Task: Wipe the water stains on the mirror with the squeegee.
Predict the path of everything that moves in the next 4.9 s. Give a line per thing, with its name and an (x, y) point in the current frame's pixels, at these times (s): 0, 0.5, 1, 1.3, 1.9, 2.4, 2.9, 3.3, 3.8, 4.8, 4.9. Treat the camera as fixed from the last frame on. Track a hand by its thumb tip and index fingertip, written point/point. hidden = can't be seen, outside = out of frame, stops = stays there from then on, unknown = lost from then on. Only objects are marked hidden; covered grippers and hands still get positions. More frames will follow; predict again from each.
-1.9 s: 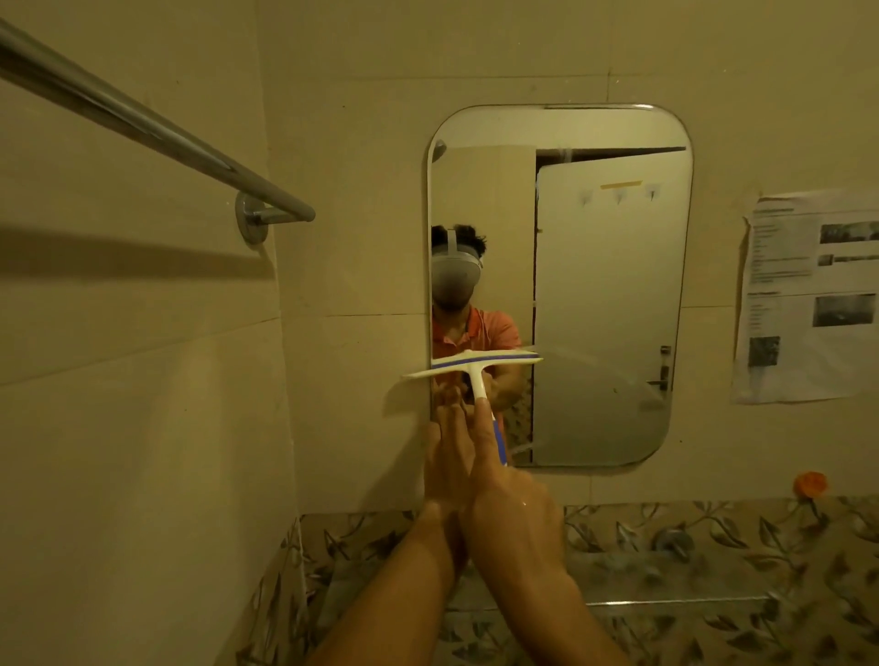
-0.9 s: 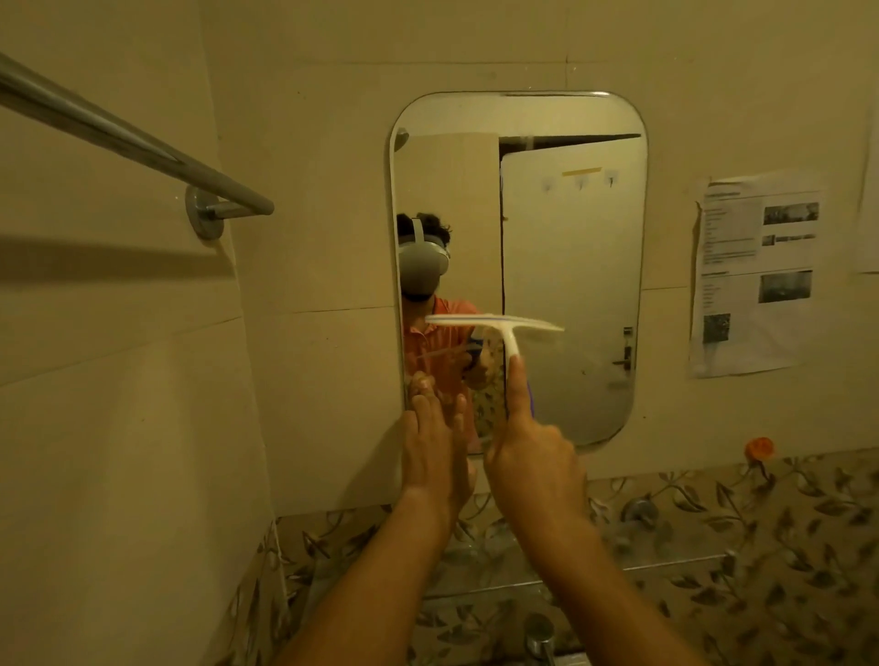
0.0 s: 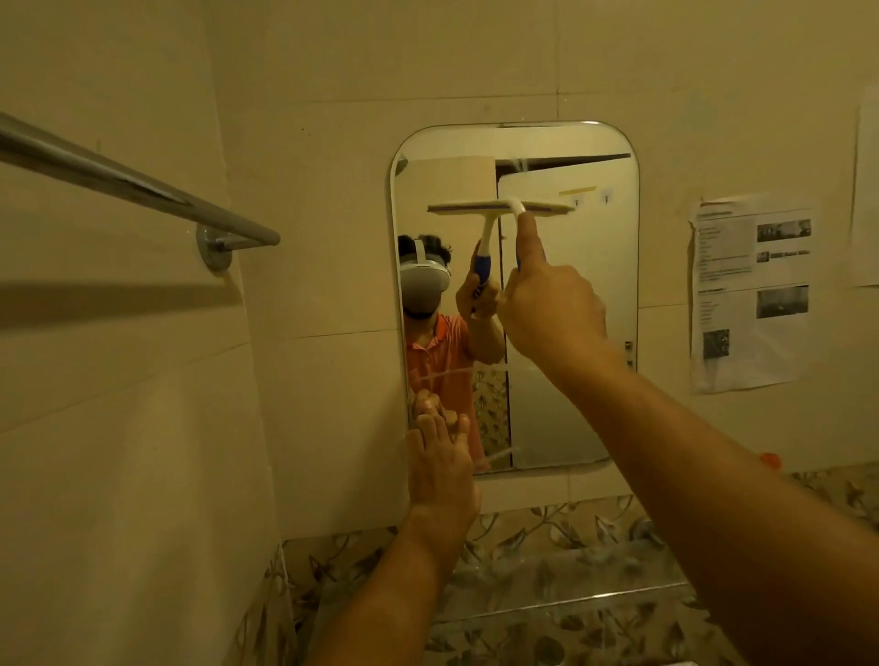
white and blue squeegee: (518, 210) (523, 374) (576, 321) (569, 387) (655, 338) (647, 406) (643, 440) (661, 393) (629, 457) (557, 430) (560, 445)
left hand: (473, 473)/(462, 408) (470, 475)/(454, 415) (472, 470)/(463, 407) (469, 477)/(465, 408) (473, 480)/(465, 408) (475, 485)/(467, 410) (477, 483)/(466, 409) (474, 482)/(468, 408) (473, 485)/(465, 409) (463, 485)/(458, 415) (465, 490)/(463, 411)
right hand: (510, 276)/(534, 204) (528, 462)/(549, 382) (572, 395)/(602, 327) (556, 465)/(595, 406) (639, 391)/(674, 336) (630, 462)/(660, 410) (630, 498)/(659, 446) (640, 450)/(679, 405) (609, 519)/(647, 469) (565, 520)/(584, 448) (569, 533)/(590, 463)

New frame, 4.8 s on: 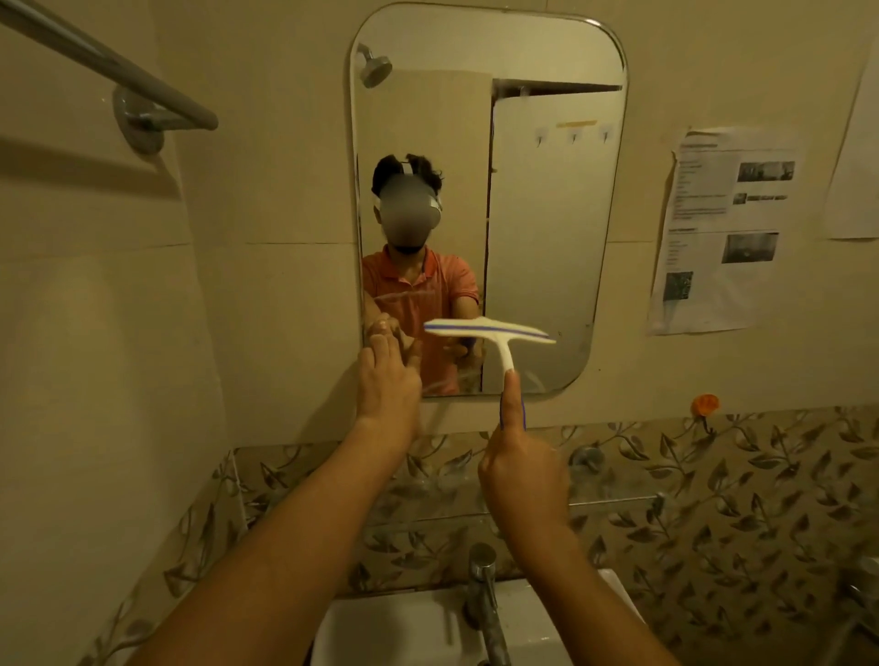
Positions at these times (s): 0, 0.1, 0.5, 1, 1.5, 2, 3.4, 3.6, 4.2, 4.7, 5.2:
white and blue squeegee: (505, 353) (506, 368) (515, 265) (403, 245) (407, 290) (433, 358) (443, 188) (440, 131) (456, 350) (469, 128) (484, 297)
left hand: (413, 404)/(414, 338) (414, 409)/(419, 333) (426, 422)/(421, 341) (470, 440)/(435, 389) (463, 432)/(425, 400) (462, 415)/(428, 383) (467, 442)/(434, 384) (463, 439)/(433, 381) (473, 435)/(431, 382) (463, 441)/(434, 379) (473, 446)/(436, 388)
right hand: (503, 437)/(528, 371) (505, 450)/(532, 386) (510, 345)/(546, 276) (424, 315)/(419, 244) (435, 373)/(431, 304) (452, 431)/(458, 361) (450, 266)/(459, 217) (447, 210)/(455, 136) (451, 439)/(473, 368) (477, 199)/(484, 117) (471, 375)/(505, 301)

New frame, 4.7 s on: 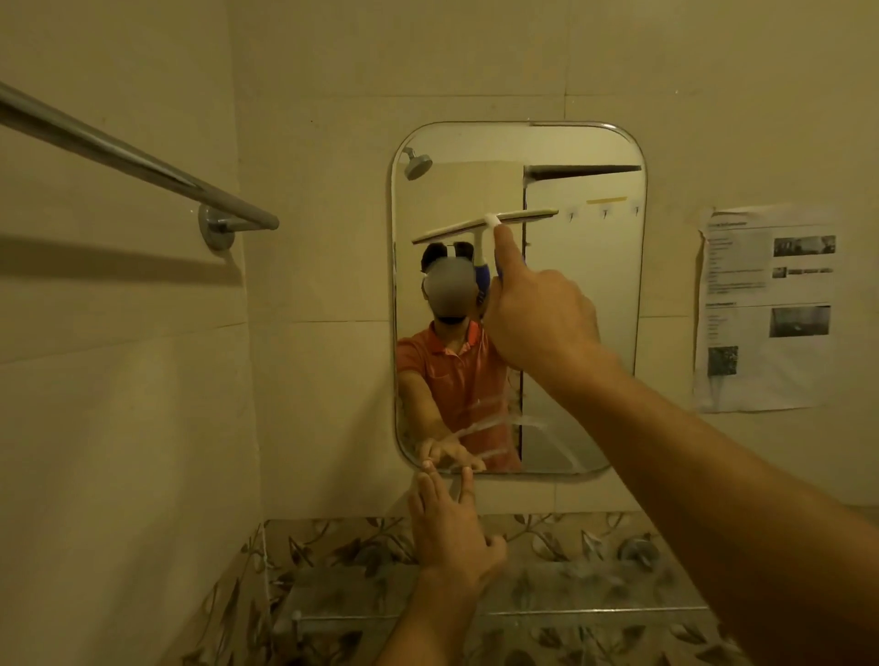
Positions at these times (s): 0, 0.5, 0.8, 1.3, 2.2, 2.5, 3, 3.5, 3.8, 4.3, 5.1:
white and blue squeegee: (493, 222) (511, 375) (512, 414) (533, 333) (515, 450) (539, 417) (553, 417) (552, 399) (553, 412) (547, 454) (613, 452)
left hand: (495, 526)/(464, 455) (506, 531)/(467, 465) (517, 535)/(465, 458) (495, 539)/(464, 462) (441, 510)/(435, 446) (415, 385)/(388, 339) (389, 330)/(363, 350) (406, 330)/(357, 345) (402, 333)/(361, 351) (405, 334)/(353, 346) (405, 333)/(355, 347)
right hand: (502, 283)/(507, 213) (500, 455)/(533, 380) (505, 499)/(538, 427) (524, 406)/(556, 341) (518, 535)/(549, 465) (535, 503)/(572, 439) (548, 501)/(584, 437) (541, 479)/(574, 419) (545, 489)/(579, 429) (534, 536)/(570, 482) (583, 497)/(629, 466)

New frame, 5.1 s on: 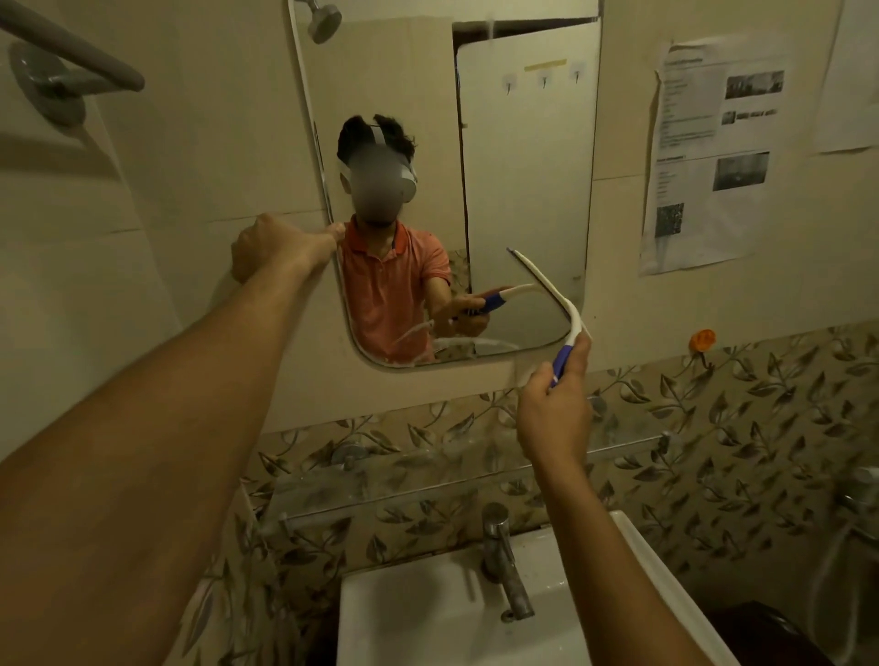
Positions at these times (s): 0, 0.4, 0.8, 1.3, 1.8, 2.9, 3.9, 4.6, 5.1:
white and blue squeegee: (573, 319) (507, 360) (489, 324) (448, 320) (458, 371) (403, 347) (439, 367) (517, 375) (555, 405)
right hand: (546, 365)/(588, 329) (473, 405)/(518, 369) (468, 392)/(505, 338) (467, 403)/(474, 338) (463, 442)/(483, 383) (437, 428)/(432, 361) (506, 433)/(473, 386) (571, 452)/(556, 398) (571, 472)/(583, 407)

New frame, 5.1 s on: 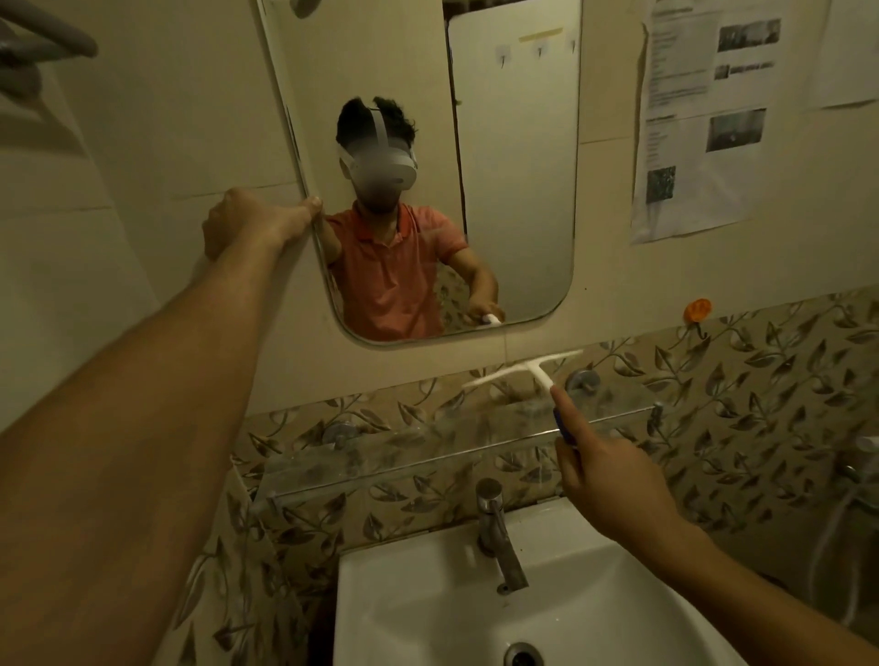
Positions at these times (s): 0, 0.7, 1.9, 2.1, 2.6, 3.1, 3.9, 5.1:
white and blue squeegee: (541, 375) (552, 358) (485, 372) (495, 282) (459, 196) (468, 325) (504, 217) (474, 35)
right hand: (558, 442)/(569, 376) (552, 413)/(570, 363) (490, 427)/(503, 364) (501, 355)/(519, 285) (459, 268)/(479, 188) (474, 397)/(489, 326) (509, 280)/(520, 207) (476, 112)/(494, 31)

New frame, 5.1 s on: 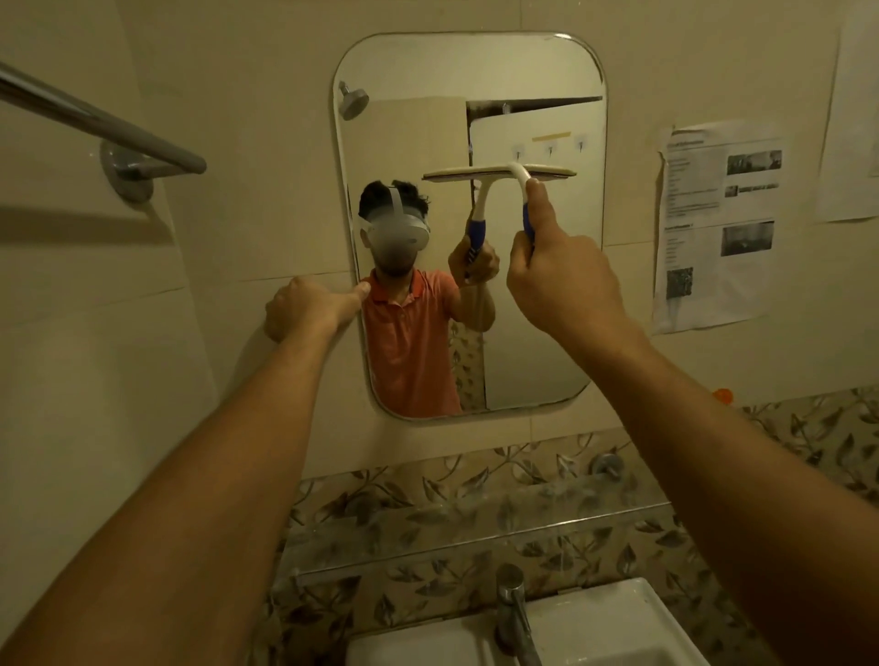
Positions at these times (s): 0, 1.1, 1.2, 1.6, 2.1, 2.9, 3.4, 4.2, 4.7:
white and blue squeegee: (522, 174) (545, 252) (549, 166) (522, 105) (527, 349) (485, 119) (466, 143) (491, 447) (434, 68)
right hand: (521, 233)/(539, 171) (539, 331)/(557, 261) (542, 230)/(561, 161) (512, 172)/(538, 93) (525, 429)/(554, 365) (476, 184)/(499, 105) (459, 224)/(483, 136) (489, 513)/(509, 444) (435, 158)/(450, 58)

